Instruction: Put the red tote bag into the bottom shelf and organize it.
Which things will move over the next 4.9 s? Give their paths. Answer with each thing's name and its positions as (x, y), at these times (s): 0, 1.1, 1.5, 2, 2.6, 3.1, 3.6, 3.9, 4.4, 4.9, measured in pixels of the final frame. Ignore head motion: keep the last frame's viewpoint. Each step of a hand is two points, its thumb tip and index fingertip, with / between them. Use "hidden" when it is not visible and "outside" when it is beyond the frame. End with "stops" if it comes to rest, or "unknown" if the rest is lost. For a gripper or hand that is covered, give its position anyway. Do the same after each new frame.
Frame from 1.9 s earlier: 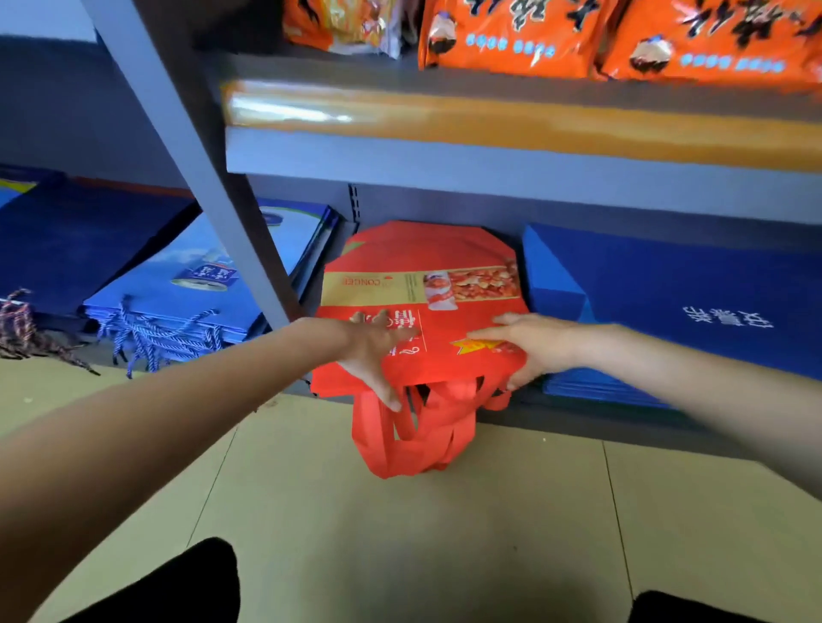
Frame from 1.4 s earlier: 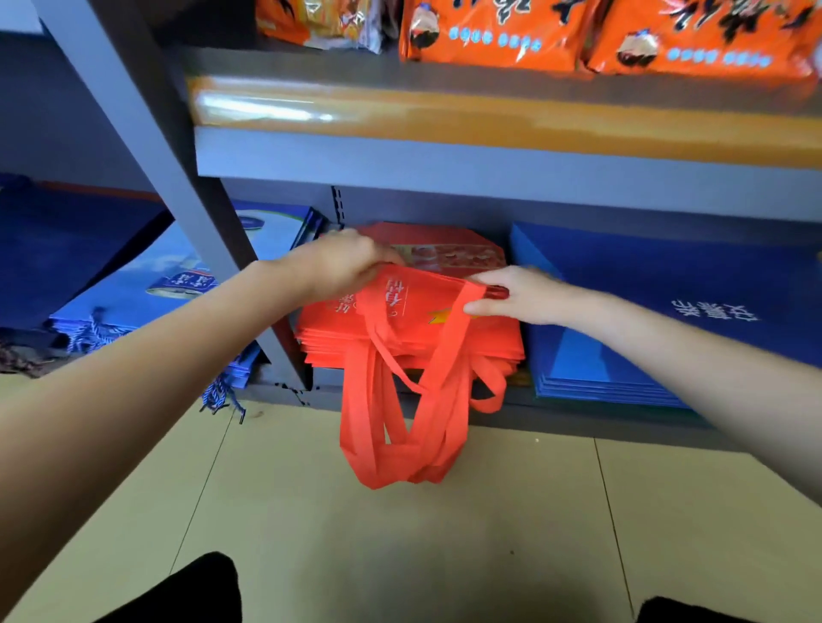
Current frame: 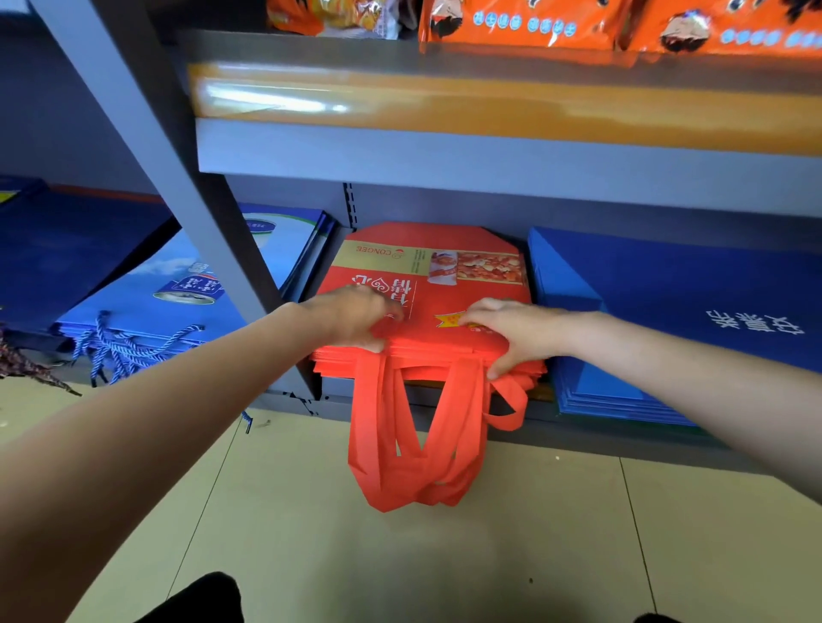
left hand: (385, 340)/(403, 311) (385, 294)/(393, 285) (383, 313)/(392, 306) (367, 219)/(371, 226) (410, 321)/(422, 281) (390, 349)/(404, 309) (380, 361)/(399, 308) (386, 335)/(399, 302) (386, 347)/(405, 305) (395, 300)/(398, 282)
right hand: (480, 375)/(452, 319) (489, 377)/(445, 291) (477, 338)/(466, 331) (493, 279)/(457, 243) (493, 320)/(471, 288) (467, 348)/(461, 308) (469, 366)/(463, 311) (482, 349)/(473, 302) (457, 348)/(451, 294) (474, 314)/(463, 271)

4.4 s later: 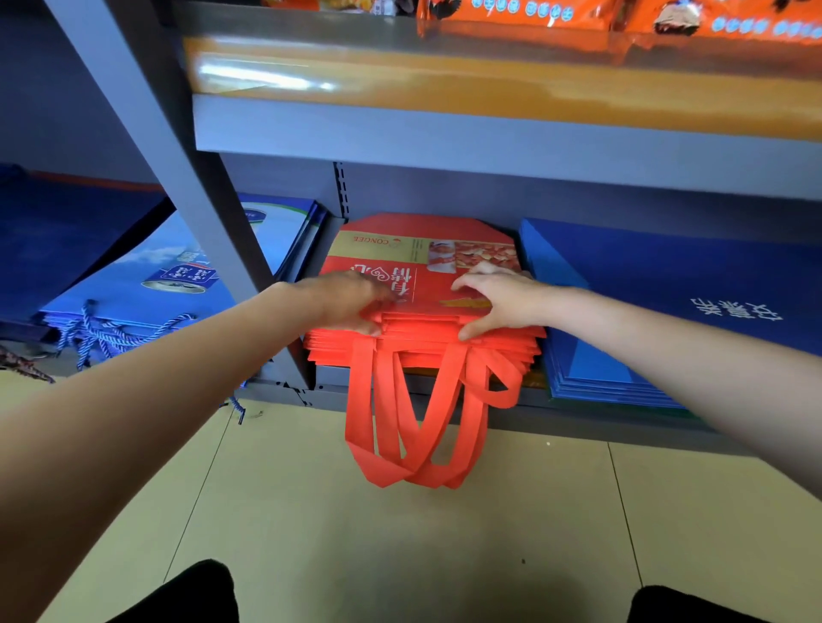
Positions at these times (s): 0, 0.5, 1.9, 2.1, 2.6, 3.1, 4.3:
left hand: (382, 335)/(400, 293) (390, 288)/(393, 270) (394, 280)/(389, 245) (383, 262)/(394, 233) (386, 354)/(392, 290) (380, 342)/(399, 284) (383, 266)/(386, 245)
right hand: (452, 335)/(445, 282) (468, 301)/(458, 259) (464, 278)/(468, 243) (475, 254)/(465, 230) (464, 359)/(450, 289) (440, 350)/(433, 288) (494, 277)/(470, 222)

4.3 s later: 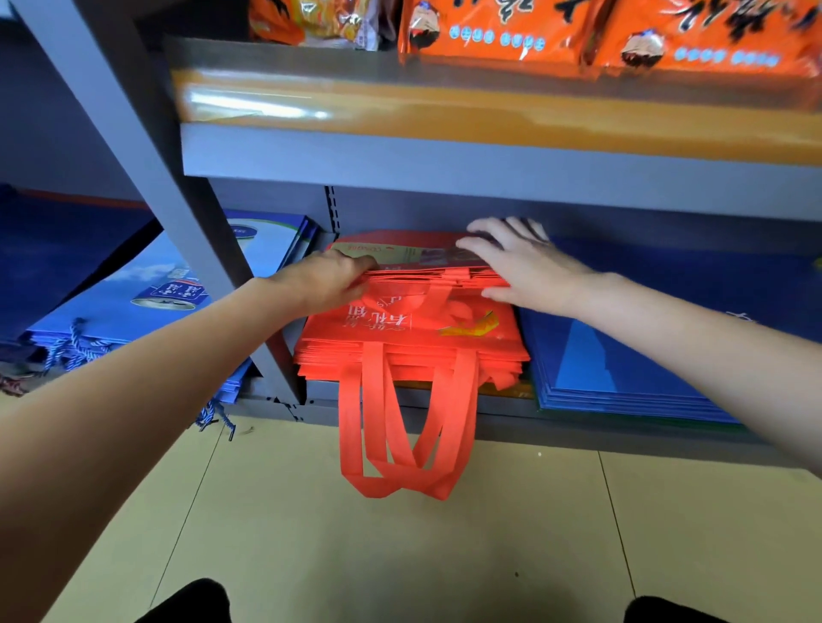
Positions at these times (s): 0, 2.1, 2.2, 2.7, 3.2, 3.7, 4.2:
left hand: (372, 281)/(374, 260) (356, 257)/(389, 223) (359, 317)/(396, 286) (388, 363)/(403, 306) (376, 338)/(392, 296) (393, 369)/(401, 292) (364, 365)/(350, 284)
right hand: (481, 291)/(456, 237) (447, 328)/(438, 317) (460, 321)/(444, 287) (438, 351)/(436, 308) (425, 342)/(422, 297) (455, 368)/(456, 290) (450, 366)/(461, 281)

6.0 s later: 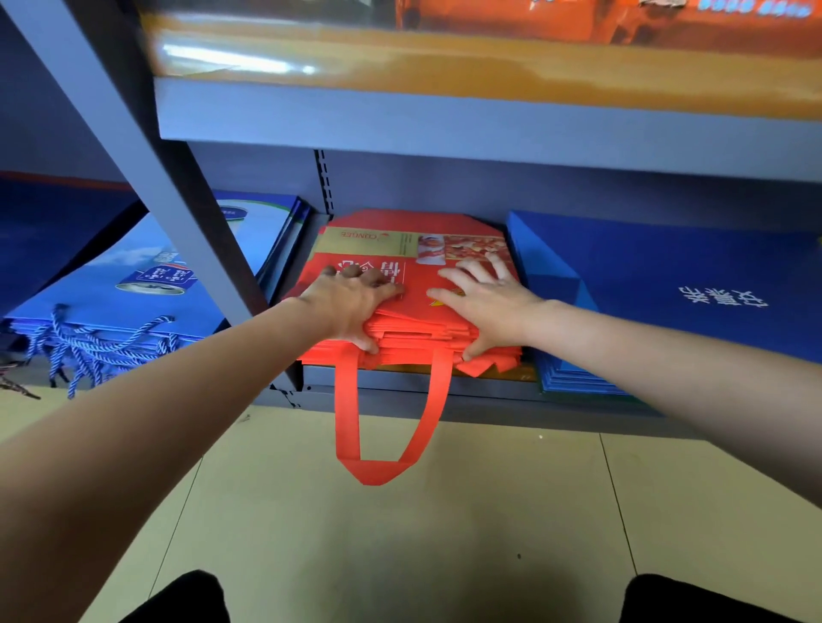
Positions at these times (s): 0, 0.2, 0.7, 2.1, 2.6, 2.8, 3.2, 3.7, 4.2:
stack of red tote bags: (408, 285) (412, 277) (407, 263) (407, 289) (409, 289) (411, 286) (404, 283) (405, 287) (399, 270)
left hand: (377, 350)/(400, 280) (378, 309)/(396, 258) (385, 267)/(382, 219) (375, 334)/(381, 282) (383, 346)/(379, 281) (381, 331)/(373, 266) (368, 318)/(352, 238) (343, 329)/(343, 280) (348, 262)/(340, 230)
right hand: (461, 357)/(428, 285) (462, 319)/(439, 264) (445, 249)/(452, 211) (454, 343)/(455, 278) (458, 350)/(441, 282) (456, 322)/(451, 277) (457, 289)/(464, 257) (451, 332)/(455, 280) (353, 360)/(361, 326)

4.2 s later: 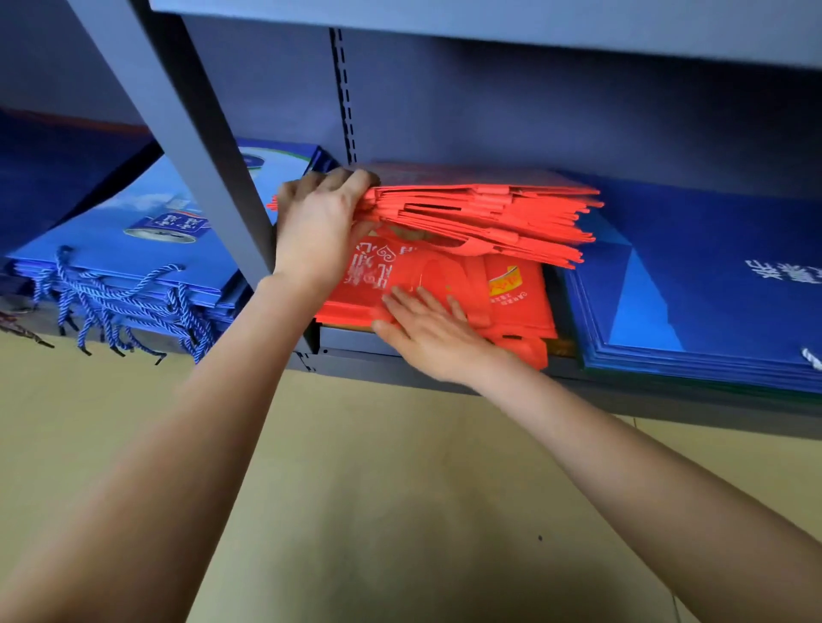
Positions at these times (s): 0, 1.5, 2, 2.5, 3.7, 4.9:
stack of red tote bags: (430, 225) (430, 244) (441, 241) (441, 244) (438, 200) (434, 214)
left hand: (373, 213)/(366, 175) (383, 284)/(372, 240) (395, 308)/(384, 260) (412, 308)/(418, 235) (404, 210)/(400, 176) (411, 234)/(405, 214)
right hand: (375, 322)/(384, 287) (463, 358)/(473, 330) (469, 349)/(464, 328) (515, 390)/(516, 337) (449, 323)/(472, 280) (454, 343)/(455, 314)

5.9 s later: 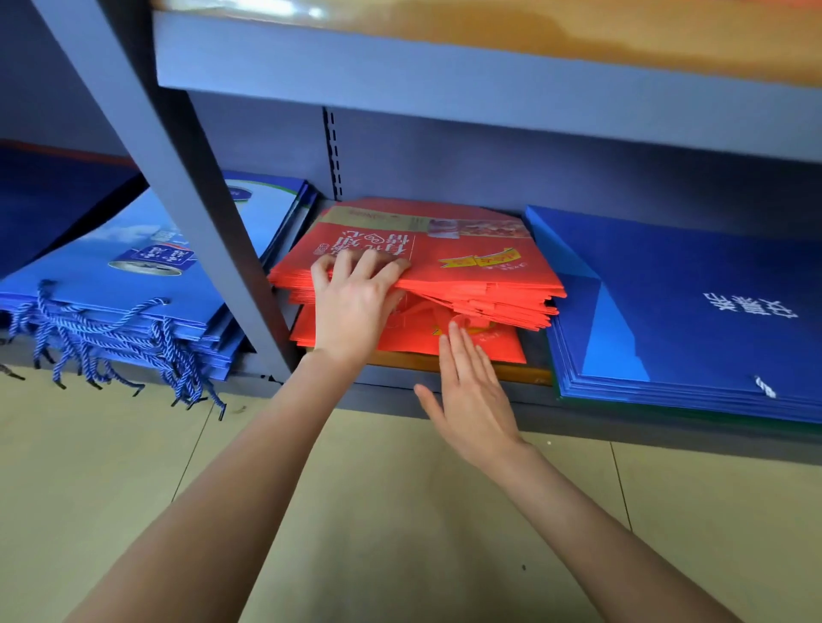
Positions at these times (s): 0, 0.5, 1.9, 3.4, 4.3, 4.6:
left hand: (398, 288)/(397, 261) (396, 315)/(401, 292) (371, 319)/(370, 263) (325, 346)/(343, 254) (351, 350)/(348, 250) (361, 360)/(350, 264)
right hand: (417, 381)/(444, 333) (425, 384)/(431, 365) (513, 314)/(469, 258) (524, 349)/(494, 264) (475, 358)/(464, 292) (469, 341)/(479, 271)

